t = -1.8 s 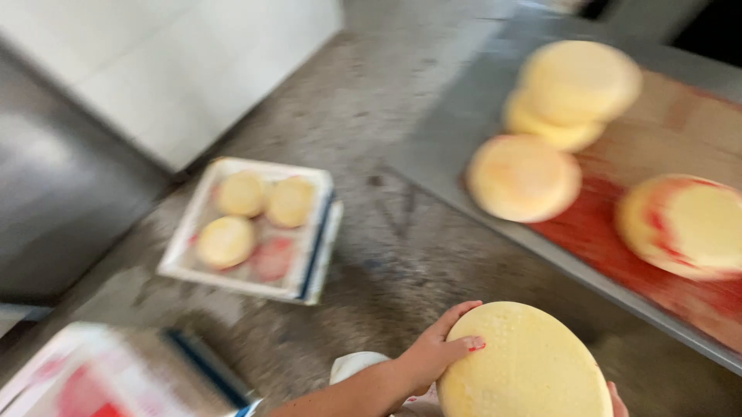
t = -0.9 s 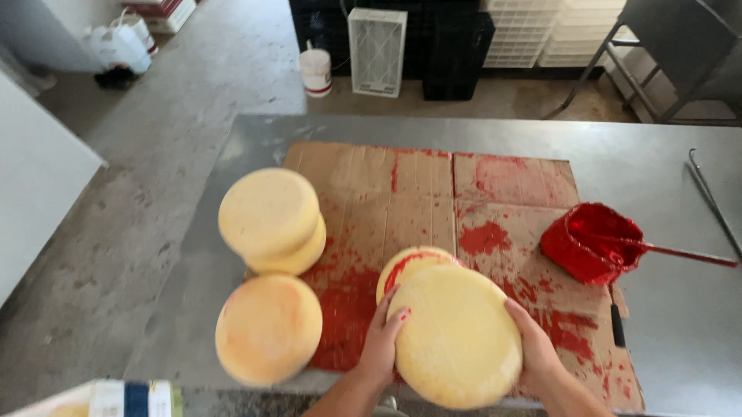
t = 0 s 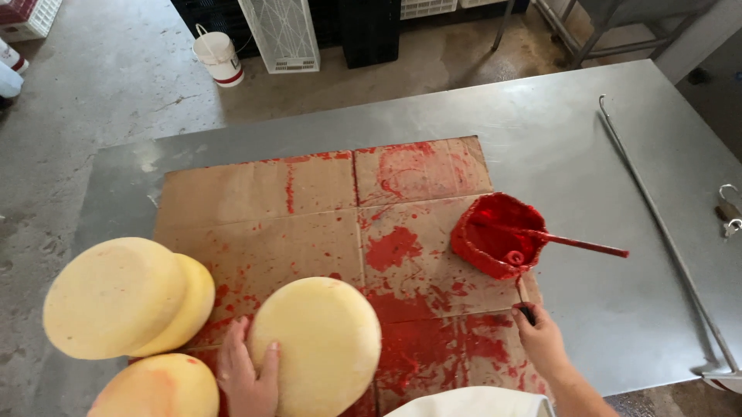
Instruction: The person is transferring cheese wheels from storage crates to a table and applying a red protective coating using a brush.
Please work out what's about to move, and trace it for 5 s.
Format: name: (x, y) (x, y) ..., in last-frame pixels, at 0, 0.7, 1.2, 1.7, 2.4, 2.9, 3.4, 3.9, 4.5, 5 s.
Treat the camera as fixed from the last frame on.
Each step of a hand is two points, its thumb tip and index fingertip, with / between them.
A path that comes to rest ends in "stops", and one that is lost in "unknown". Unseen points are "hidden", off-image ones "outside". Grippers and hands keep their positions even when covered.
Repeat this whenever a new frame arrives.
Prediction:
small red paint roller with black handle: (519, 285) (506, 241) (509, 234) (512, 227) (570, 200) (546, 220) (532, 247) (505, 245) (311, 339) (322, 316)
left hand: (272, 344)/(241, 323) (335, 336)/(301, 297) (338, 334)/(302, 296) (338, 333)/(304, 296) (335, 332)/(304, 299) (335, 331)/(303, 300) (335, 330)/(304, 300) (311, 332)/(287, 314) outside/(237, 411) outside/(246, 391)
right hand: (514, 309)/(513, 312) (560, 232)/(553, 237) (520, 236)/(514, 240) (540, 226)/(544, 235) (604, 240)/(604, 235) (567, 253)/(566, 251) (549, 267)/(542, 267) (527, 269)/(511, 269) (342, 349)/(334, 340) (352, 325)/(346, 308)

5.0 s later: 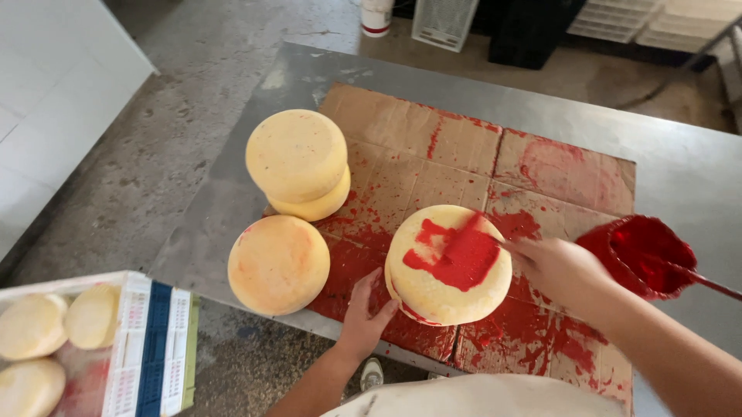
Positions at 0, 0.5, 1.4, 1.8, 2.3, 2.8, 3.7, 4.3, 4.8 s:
small red paint roller with black handle: (475, 240) (476, 238) (464, 248) (508, 274) (521, 260) (519, 274) (455, 214) (481, 222) (490, 226)
left hand: (397, 303)/(379, 270) (403, 290)/(386, 253) (391, 300)/(389, 265) (387, 272)/(383, 249) (414, 201)/(431, 208) (396, 238)/(400, 228) (397, 321)/(379, 288) (422, 328)/(385, 257) (460, 349)/(394, 297)
right hand: (515, 254)/(503, 242) (511, 253)/(502, 244) (511, 284)/(483, 249) (549, 302)/(545, 291) (555, 286)/(554, 290) (540, 318)/(543, 306) (480, 231)/(475, 230) (506, 247)/(497, 238) (516, 252)/(506, 242)

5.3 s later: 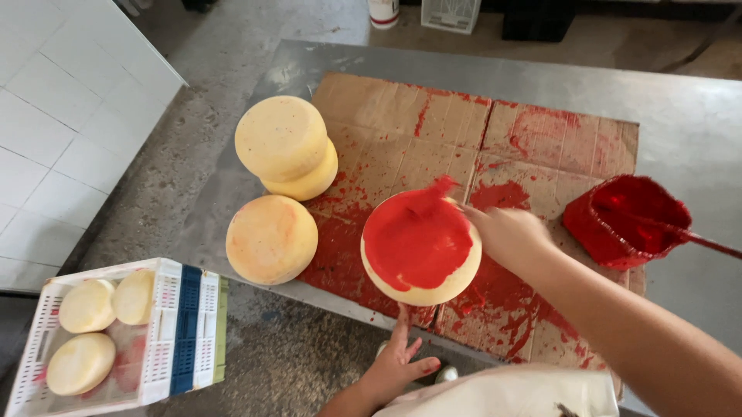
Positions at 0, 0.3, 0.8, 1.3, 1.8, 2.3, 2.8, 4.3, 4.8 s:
small red paint roller with black handle: (445, 196) (479, 214) (495, 232) (460, 199) (412, 201) (452, 196) (462, 197) (476, 206) (469, 201)
left hand: (436, 350)/(402, 299) (403, 324)/(383, 299) (409, 308)/(361, 244) (445, 351)/(379, 290) (437, 349)/(379, 291) (437, 350)/(381, 290) (439, 349)/(378, 293) (454, 330)/(463, 313) (456, 327)/(466, 306)
right hand: (484, 234)/(458, 205) (510, 241)/(509, 232) (523, 256)/(529, 272) (496, 235)/(480, 206) (480, 225)/(428, 203) (479, 221)/(478, 211) (489, 219)/(486, 214) (500, 230)/(499, 226) (492, 224)/(488, 218)

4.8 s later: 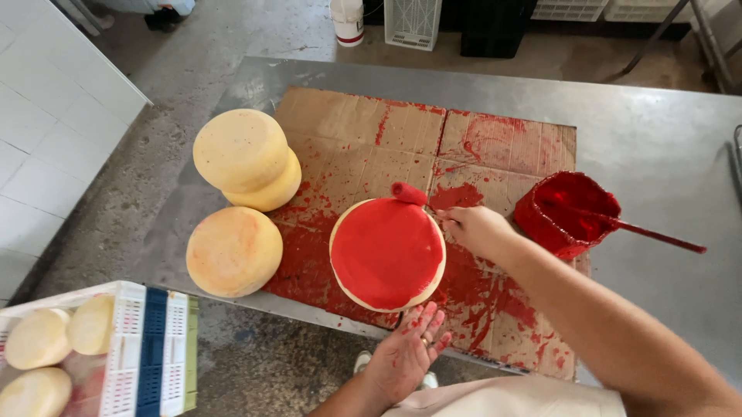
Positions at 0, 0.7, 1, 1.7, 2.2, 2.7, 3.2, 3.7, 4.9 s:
small red paint roller with black handle: (422, 200) (450, 236) (417, 228) (464, 241) (420, 172) (452, 235) (452, 259) (444, 228) (444, 274)
left hand: (415, 321)/(425, 302) (367, 310)/(400, 316) (300, 231)/(311, 254) (329, 203)/(352, 207) (309, 246)/(333, 239) (310, 245)/(335, 238) (305, 235)/(340, 238) (321, 186)/(355, 200) (295, 267)/(330, 265)
right hand: (443, 221)/(441, 216) (501, 286)/(469, 251) (471, 274)/(436, 238) (460, 277)/(451, 270) (444, 189)/(437, 187) (480, 266)/(471, 249) (475, 306)/(467, 278) (458, 270)/(451, 251) (474, 315)/(462, 288)

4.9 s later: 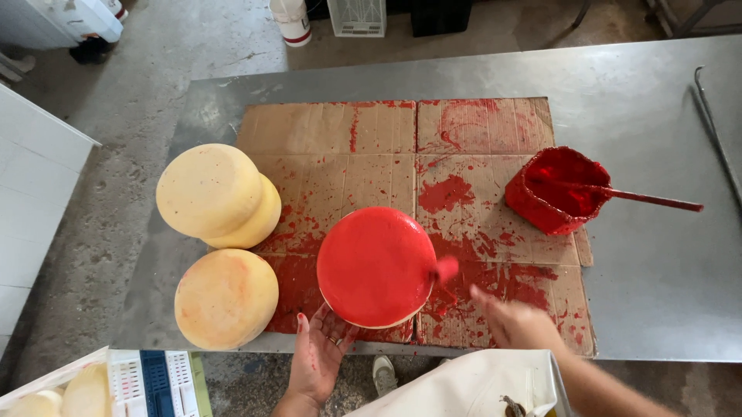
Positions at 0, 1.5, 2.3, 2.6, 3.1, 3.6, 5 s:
small red paint roller with black handle: (452, 278) (434, 323) (346, 278) (341, 288) (366, 323) (438, 321) (571, 176)
left hand: (298, 311)/(333, 297) (271, 352)/(298, 331) (279, 357)/(304, 338) (263, 352)/(294, 333) (258, 335)/(289, 321) (277, 300)/(311, 294) unknown
right hand: (492, 316)/(473, 289) (472, 337)/(471, 348) (419, 295)/(364, 271) (407, 273)/(362, 278) (423, 328)/(385, 316) (493, 344)/(464, 323) (577, 151)/(574, 163)

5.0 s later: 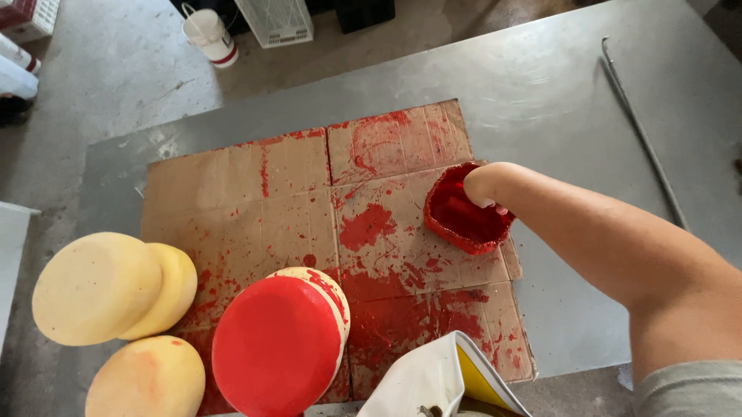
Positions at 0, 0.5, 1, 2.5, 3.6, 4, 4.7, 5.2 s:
small red paint roller with black handle: (473, 208) (486, 204) (477, 203) (510, 185) (507, 182) (509, 175) (483, 203) (473, 220)
right hand: (472, 183)/(475, 192) (471, 191)/(475, 199) (503, 203)/(521, 215) (554, 208)/(550, 214) (555, 206)/(550, 209) (563, 202)/(556, 203) (520, 224)/(522, 213) (498, 264)/(491, 258)

